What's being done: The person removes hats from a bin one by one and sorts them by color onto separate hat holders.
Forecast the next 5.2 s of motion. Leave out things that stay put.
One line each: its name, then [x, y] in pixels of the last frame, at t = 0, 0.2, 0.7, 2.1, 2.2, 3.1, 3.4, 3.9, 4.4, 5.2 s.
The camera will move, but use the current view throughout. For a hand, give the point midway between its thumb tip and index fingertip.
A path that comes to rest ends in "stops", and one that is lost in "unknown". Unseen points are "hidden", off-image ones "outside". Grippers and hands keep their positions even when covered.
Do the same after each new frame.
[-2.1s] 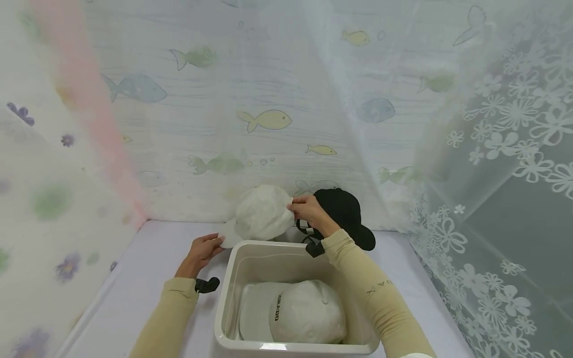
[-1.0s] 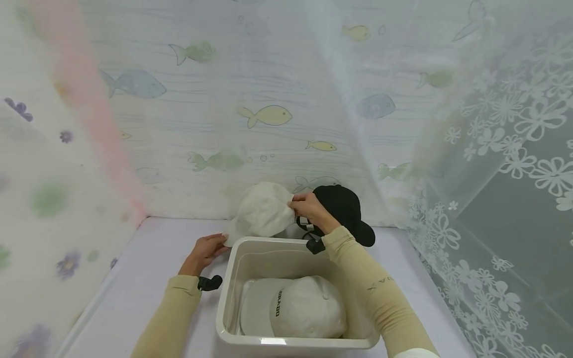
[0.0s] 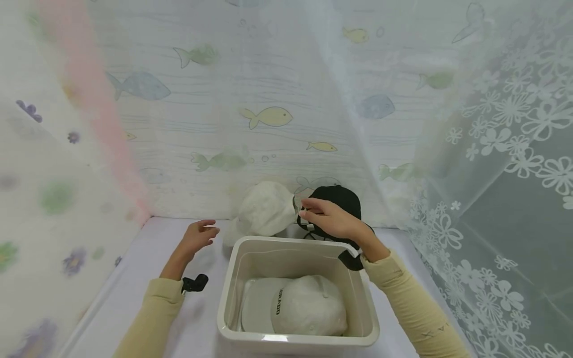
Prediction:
left hand: [215, 225] [216, 224] [235, 212] [327, 285] [326, 290] [320, 308] [319, 307] [318, 301] [317, 295] [314, 287]
right hand: [299, 206] [309, 220] [336, 270] [356, 310] stops

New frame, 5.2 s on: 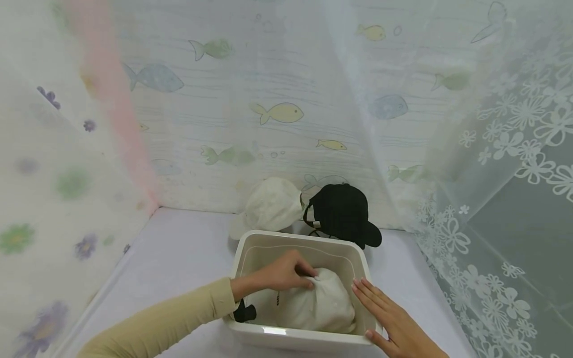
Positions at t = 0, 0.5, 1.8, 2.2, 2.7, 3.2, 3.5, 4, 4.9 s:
white baseball cap with black lettering: [305, 303] [306, 300] [298, 261] [290, 231] [270, 189] [265, 191] [268, 195] [271, 202] [272, 204]
left hand: [314, 282] [313, 276] [294, 219] [283, 188] [263, 149] [260, 155] [263, 162] [266, 174] [263, 176]

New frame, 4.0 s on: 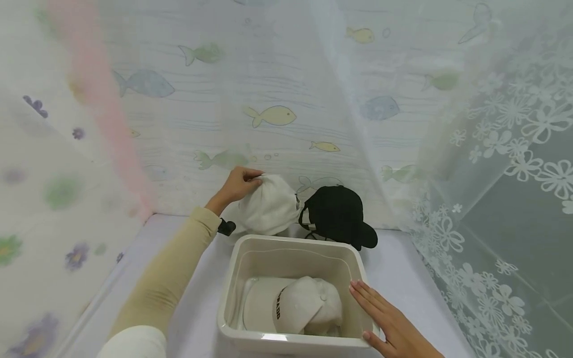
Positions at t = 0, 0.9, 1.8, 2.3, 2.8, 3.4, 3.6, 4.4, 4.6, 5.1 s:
left hand: [260, 177] [257, 179] [224, 195] [215, 220] [219, 231] [217, 223] [217, 223] [219, 230] stops
right hand: [352, 309] [351, 308] [334, 268] [304, 202] [295, 194] [291, 194] [291, 199] stops

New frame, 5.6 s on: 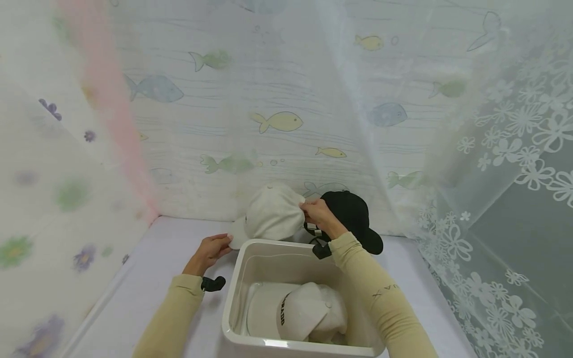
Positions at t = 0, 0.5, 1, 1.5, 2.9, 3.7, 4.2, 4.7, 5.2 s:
white baseball cap with black lettering: [299, 312] [299, 312] [299, 312] [299, 312] [299, 312] [299, 312] [302, 323] [303, 322] [303, 318]
left hand: [228, 237] [223, 237] [219, 221] [256, 221] [326, 294] [320, 314] [315, 319] [315, 311] [312, 303]
right hand: [296, 205] [298, 203] [308, 202] [327, 249] [355, 311] stops

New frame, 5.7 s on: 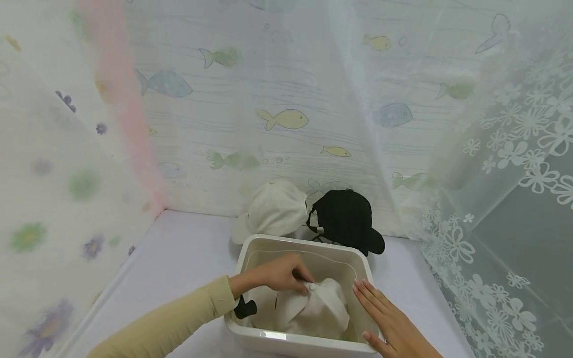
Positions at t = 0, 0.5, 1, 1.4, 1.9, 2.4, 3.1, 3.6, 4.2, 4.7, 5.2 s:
white baseball cap with black lettering: [302, 309] [302, 303] [299, 297] [298, 291] [297, 281] [297, 250] [281, 194] [275, 183] [272, 183] [272, 196] [273, 202]
left hand: [309, 290] [305, 280] [300, 268] [297, 258] [295, 247] [295, 213] [273, 161] [268, 149] [265, 152] [265, 167] [265, 176]

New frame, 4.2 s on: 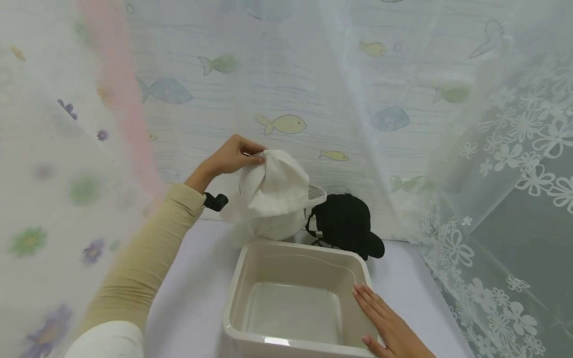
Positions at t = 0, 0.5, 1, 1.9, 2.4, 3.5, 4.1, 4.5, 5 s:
white baseball cap with black lettering: [270, 187] [271, 200] [271, 206] [270, 210] [270, 211] [268, 213] [268, 212] [266, 208] [270, 206]
left hand: [263, 156] [264, 172] [264, 180] [258, 183] [255, 183] [223, 227] [226, 235] [224, 230] [222, 222]
right hand: [352, 311] [352, 311] [353, 312] [354, 312] [355, 312] [322, 226] [303, 196] [298, 195] [298, 198]

